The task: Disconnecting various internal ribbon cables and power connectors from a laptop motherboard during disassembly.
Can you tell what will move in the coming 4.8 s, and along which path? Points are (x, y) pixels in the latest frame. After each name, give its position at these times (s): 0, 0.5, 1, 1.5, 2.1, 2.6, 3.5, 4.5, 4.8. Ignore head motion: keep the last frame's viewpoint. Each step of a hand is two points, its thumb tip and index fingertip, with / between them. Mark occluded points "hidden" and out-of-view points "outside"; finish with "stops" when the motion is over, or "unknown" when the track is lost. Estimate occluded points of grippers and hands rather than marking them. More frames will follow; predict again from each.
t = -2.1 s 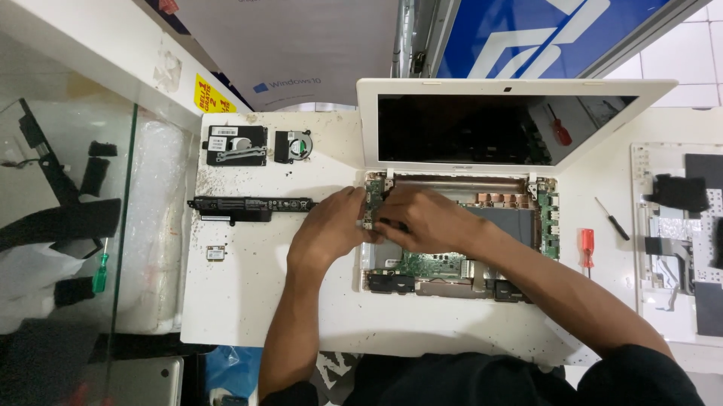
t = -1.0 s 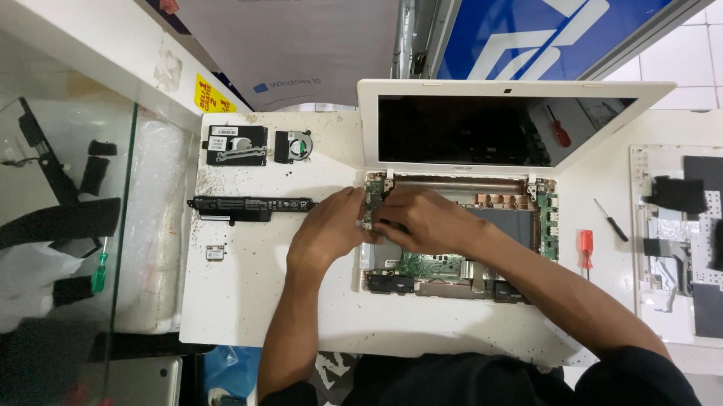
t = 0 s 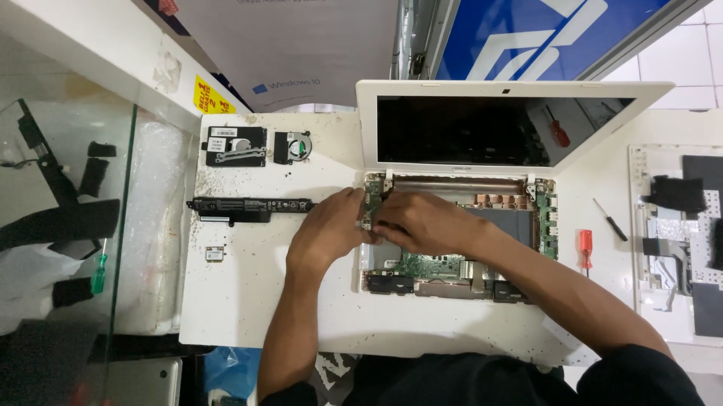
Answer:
small black cleaning brush: (390, 227) (388, 204) (394, 222) (389, 214) (386, 209) (377, 234) (388, 225) (374, 215) hidden
left hand: (376, 243)/(360, 211) (376, 244)/(362, 213) (375, 242)/(361, 216) (377, 241)/(359, 217) (374, 243)/(360, 219) (370, 242)/(362, 219) (366, 240)/(355, 219) (367, 240)/(355, 219) (368, 239)/(349, 222)
right hand: (376, 230)/(383, 231) (382, 206)/(386, 204) (373, 226)/(379, 226) (376, 218)/(377, 217) (376, 212)/(381, 209) (371, 235)/(374, 234) (367, 234)/(370, 230) (364, 214)/(363, 215) (372, 195)/(377, 194)

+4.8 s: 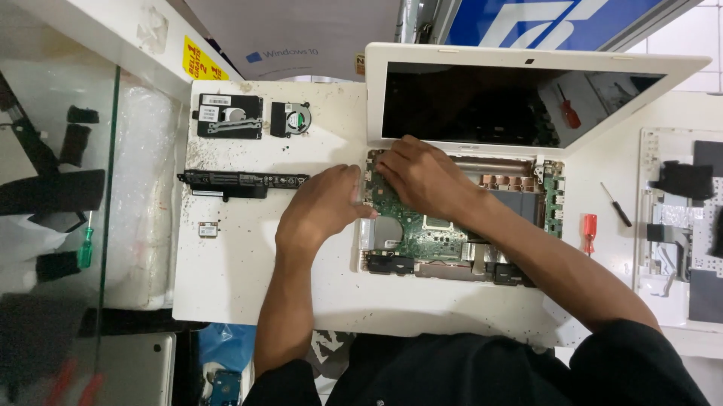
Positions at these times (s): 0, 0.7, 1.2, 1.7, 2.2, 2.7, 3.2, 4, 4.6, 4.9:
small black cleaning brush: hidden hidden hidden (386, 191) (391, 182) (394, 193) (389, 230) (417, 200) (426, 238) (426, 219)
left hand: (372, 217)/(352, 199) (371, 215)/(352, 193) (368, 219)/(349, 195) (363, 224)/(352, 200) (361, 222)/(346, 205) (363, 226)/(348, 206) (362, 223)/(348, 208) (379, 192)/(371, 181) (388, 178)/(382, 177) (395, 182)/(389, 180)
right hand: (378, 171)/(383, 171) (366, 169)/(361, 173) (385, 159)/(385, 156) (378, 187)/(377, 186) (377, 187)/(389, 188) (373, 198)/(375, 197) (386, 237)/(386, 237) (413, 207)/(413, 204) (420, 249)/(420, 244) (435, 232)/(440, 230)

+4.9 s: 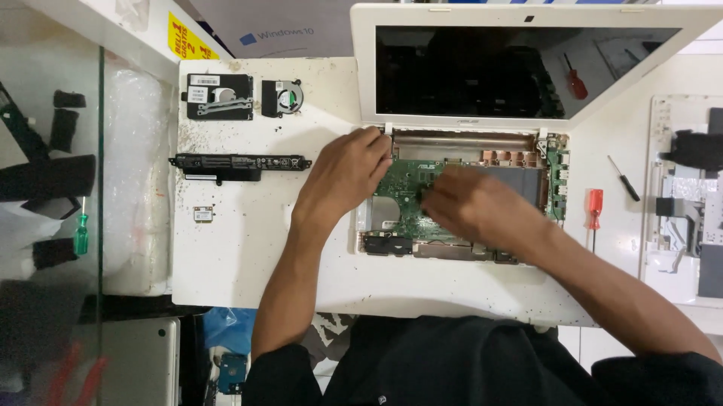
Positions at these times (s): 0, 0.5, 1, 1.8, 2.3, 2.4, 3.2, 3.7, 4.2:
small black cleaning brush: (421, 196) (407, 236) (384, 231) (432, 227) (445, 247) (442, 244) (474, 243) (472, 270) (484, 276)
left hand: (389, 159)/(383, 157) (398, 228)/(393, 228) (390, 211)/(386, 218) (423, 216)/(420, 217) (411, 200)/(409, 203) (413, 200)/(412, 204) (421, 208)/(419, 207) (421, 209)/(420, 208) (447, 241)/(441, 233)
right hand: (431, 209)/(436, 207) (406, 250)/(422, 251) (381, 248)/(388, 247) (431, 236)/(425, 228) (438, 261)/(434, 253) (437, 256)/(433, 249) (470, 255)/(462, 240) (458, 275)/(451, 268) (462, 275)/(460, 271)

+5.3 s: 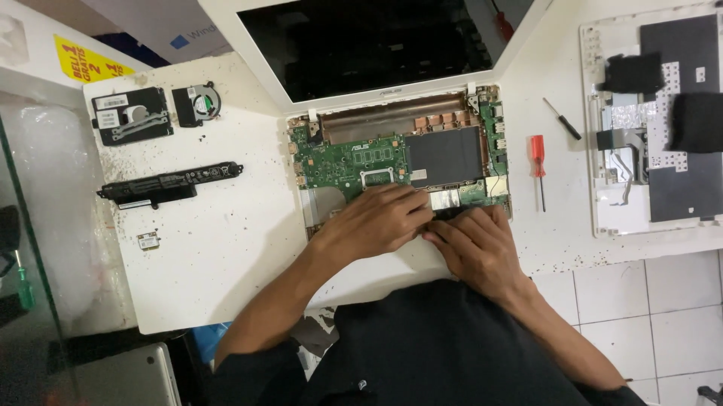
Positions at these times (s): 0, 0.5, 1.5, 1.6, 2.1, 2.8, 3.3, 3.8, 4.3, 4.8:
small black cleaning brush: (433, 230) (437, 233) (445, 239) (439, 234) (471, 231) (459, 225) (473, 225) (465, 230) stops
left hand: (417, 223)/(422, 220) (417, 221)/(421, 220) (415, 226)/(419, 223) (414, 224)/(417, 223) (421, 220)/(415, 223) (432, 219)/(423, 222) (429, 218)/(419, 222) (426, 217)/(419, 218) stops
right hand: (429, 230)/(432, 228) (427, 236)/(433, 233) (432, 237)/(442, 237) (427, 233)/(434, 230) (458, 232)/(457, 226) (452, 224)/(454, 214) (463, 219)/(461, 214) (451, 224)/(452, 220) (453, 223)/(456, 226) (449, 221)/(454, 215)

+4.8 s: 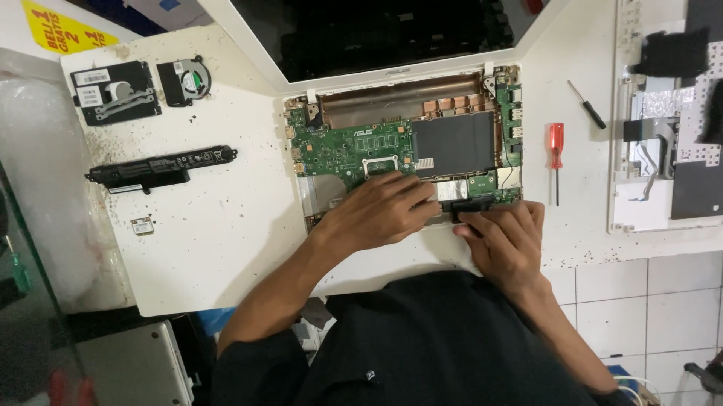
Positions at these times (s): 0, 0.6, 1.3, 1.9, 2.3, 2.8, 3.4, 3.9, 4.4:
small black cleaning brush: (470, 226) (489, 231) (418, 146) (418, 142) (418, 154) (419, 136) (432, 135) (430, 130) (434, 124)
left hand: (428, 210)/(420, 211) (425, 207)/(423, 207) (401, 183)/(399, 183) stops
right hand: (455, 220)/(461, 214) (470, 227)/(471, 218) (428, 154)/(419, 156) (414, 151)/(416, 144) (409, 161)/(413, 155) (417, 143)/(420, 139) (424, 140)/(432, 136) (424, 133)/(431, 132) (433, 125)/(434, 119)

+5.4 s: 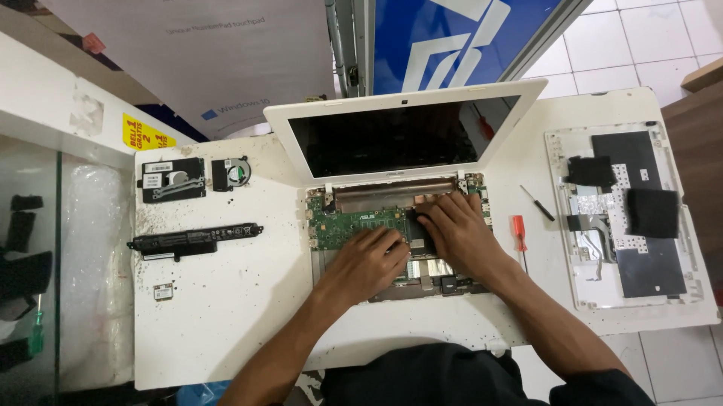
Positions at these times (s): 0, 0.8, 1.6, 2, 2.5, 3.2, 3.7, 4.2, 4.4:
small black cleaning brush: (417, 214) (412, 225) (414, 217) (415, 218) (415, 230) (411, 234) (415, 221) (414, 221) (412, 231)
right hand: (418, 217)/(419, 215) (408, 228)/(408, 227) (418, 220)/(417, 221) (419, 221)/(417, 217) (409, 235)/(419, 238) (409, 237)/(407, 233) (414, 224)/(413, 219) (415, 224)/(408, 214) (414, 234)/(407, 229)

